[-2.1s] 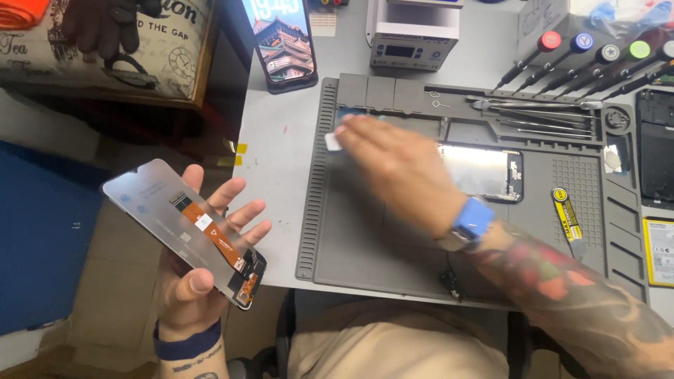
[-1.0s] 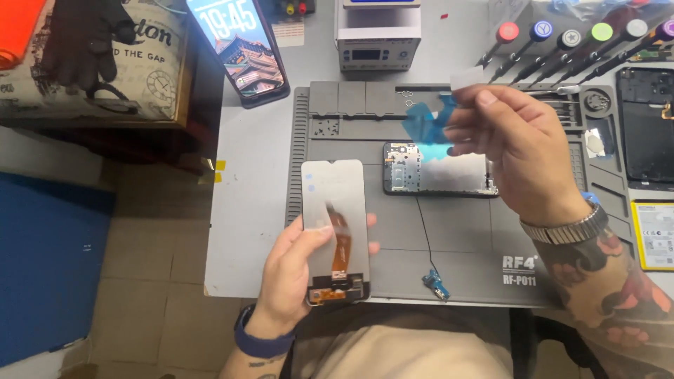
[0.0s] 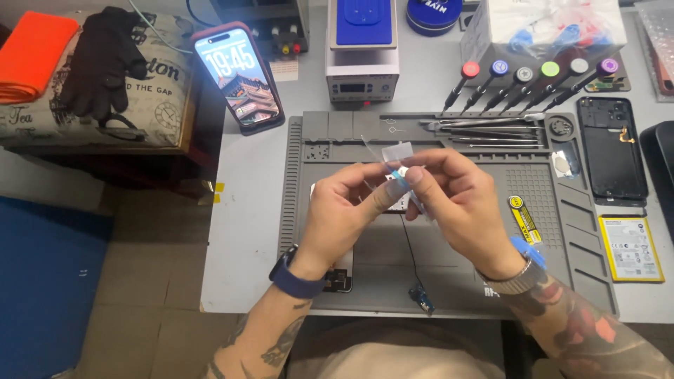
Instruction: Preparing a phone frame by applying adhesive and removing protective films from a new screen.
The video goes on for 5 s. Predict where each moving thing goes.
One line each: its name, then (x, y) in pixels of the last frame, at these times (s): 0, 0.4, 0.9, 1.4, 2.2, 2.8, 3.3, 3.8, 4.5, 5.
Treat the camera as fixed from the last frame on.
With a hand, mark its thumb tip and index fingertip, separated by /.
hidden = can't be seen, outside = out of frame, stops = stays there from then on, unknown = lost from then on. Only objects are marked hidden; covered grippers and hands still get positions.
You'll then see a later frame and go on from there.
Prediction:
blue and clear protective films: (398, 179) (397, 189) (406, 192) (408, 182) (405, 188) (403, 221) (410, 213) (420, 229) (406, 228) (391, 245)
left hand: (402, 186)/(398, 165) (398, 168)/(396, 173) (392, 164)/(392, 159) (397, 171)/(415, 157) (399, 189)/(398, 178) (398, 232)/(400, 221) (413, 228)/(415, 203) (411, 235)/(416, 222) (402, 233)/(398, 229) (385, 253)/(387, 245)
right hand: (411, 172)/(405, 161) (446, 172)/(414, 150) (426, 236)/(418, 204) (413, 180)/(455, 140) (409, 187)/(401, 167) (412, 225)/(403, 225) (402, 238)/(401, 228) (408, 234)/(403, 225) (406, 249)/(408, 220) (397, 252)/(404, 248)

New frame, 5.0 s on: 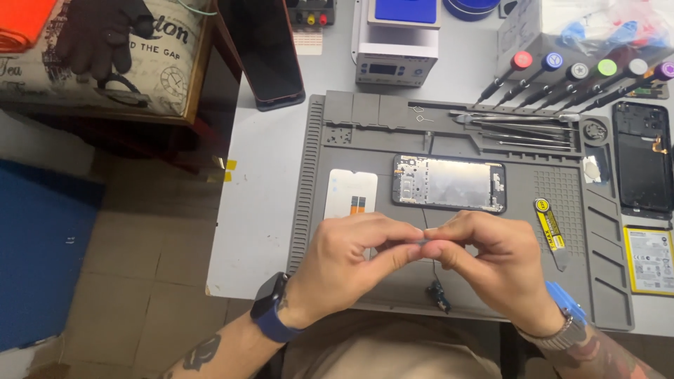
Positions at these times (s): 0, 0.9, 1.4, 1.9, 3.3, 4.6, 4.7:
blue and clear protective films: (423, 242) (268, 172) hidden hidden hidden hidden hidden
black phone frame with dangling cable: (449, 183) (449, 183) (449, 183) (449, 183) (465, 181) (458, 183) (457, 184)
yellow pry tool: (551, 231) (551, 231) (551, 231) (573, 233) hidden hidden hidden
left hand: (419, 251)/(421, 243) (269, 175)/(264, 173) (258, 163)/(253, 162) (225, 147)/(224, 154) (403, 210)/(362, 156) (414, 208)/(418, 154) (414, 207)/(418, 154)

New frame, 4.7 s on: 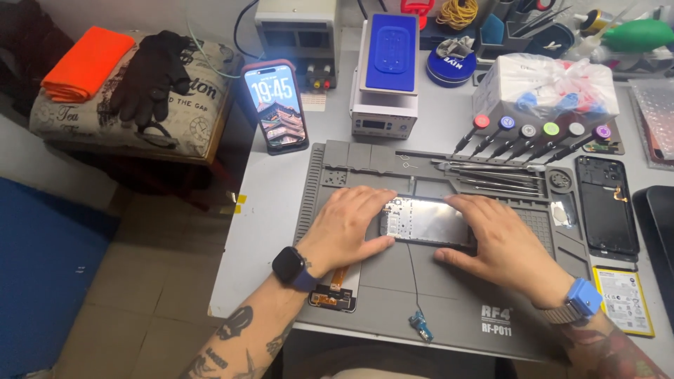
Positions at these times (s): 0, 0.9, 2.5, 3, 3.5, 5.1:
left hand: (391, 241)/(394, 196) (360, 244)/(329, 199) (427, 240)/(433, 202) (418, 227)/(416, 197) (405, 255)/(421, 205) (401, 259)/(421, 209)
right hand: (437, 256)/(446, 201) (445, 255)/(456, 200) outside (497, 19)/(509, 21) outside outside

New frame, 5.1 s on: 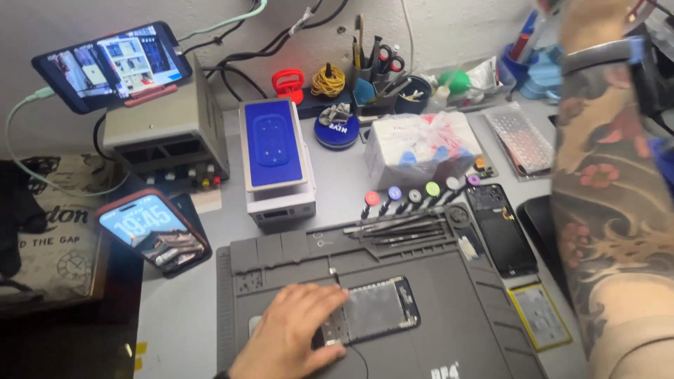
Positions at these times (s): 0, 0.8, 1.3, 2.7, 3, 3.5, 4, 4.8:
black phone frame with dangling cable: (363, 313) (373, 334) stops
yellow T-7000 glue tube: hidden (392, 337) (383, 342) (379, 300) (402, 280) (401, 275) (406, 260) (413, 259)
small white glue cap: hidden (338, 356) hidden (303, 358) (300, 347) (296, 332) (293, 319) (305, 279)
left hand: (342, 353)/(345, 295) (342, 364)/(344, 341) outside/(304, 373) (311, 358)/(304, 350) (275, 341)/(281, 348) (303, 302)/(297, 304) outside (284, 284)/(294, 286)
right hand: outside (378, 350)/(366, 310) (415, 342)/(389, 289) (379, 301)/(366, 280) (401, 284)/(384, 267) (400, 281)/(385, 257) (405, 257)/(391, 254) (427, 245)/(414, 237)

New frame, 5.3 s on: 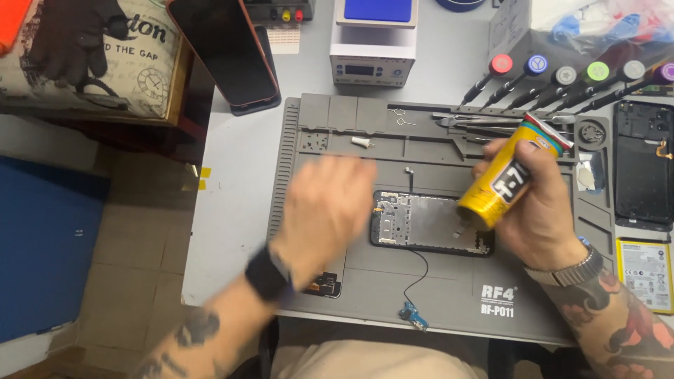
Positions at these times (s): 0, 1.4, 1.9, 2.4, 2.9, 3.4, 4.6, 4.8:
yellow T-7000 glue tube: (512, 175) (459, 181) (461, 181) (461, 182) (460, 180) stops
left hand: (357, 182)/(366, 173) (470, 341)/(440, 240) stops
right hand: (522, 145)/(499, 150) (441, 196)/(441, 169) (441, 193)/(443, 169) (444, 193)/(444, 170) (442, 192)/(443, 167) (443, 190)/(446, 166) stops

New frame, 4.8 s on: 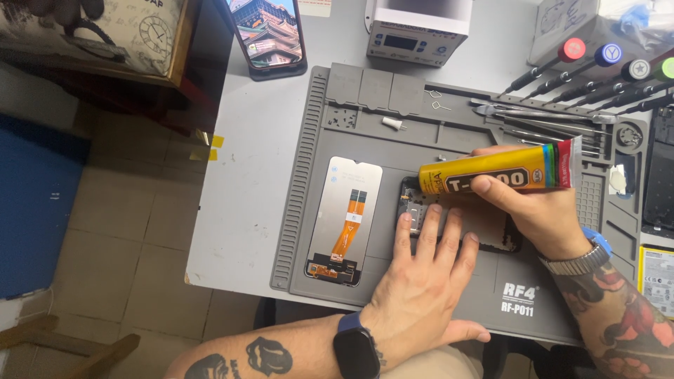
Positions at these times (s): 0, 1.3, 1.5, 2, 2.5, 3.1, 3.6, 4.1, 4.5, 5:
yellow T-7000 glue tube: (498, 171) (499, 200) (502, 203) (515, 206) (525, 209) (558, 208) (535, 210) (535, 210) (543, 214) (552, 212)
right hand: (476, 182)/(481, 155) (470, 209)/(482, 180) (472, 213)/(485, 182) (482, 214)/(496, 184) (494, 216)/(508, 187) (524, 210)/(537, 181) (504, 213)/(516, 182) (502, 216)/(518, 185) (507, 216)/(523, 187) (519, 211)/(530, 186)

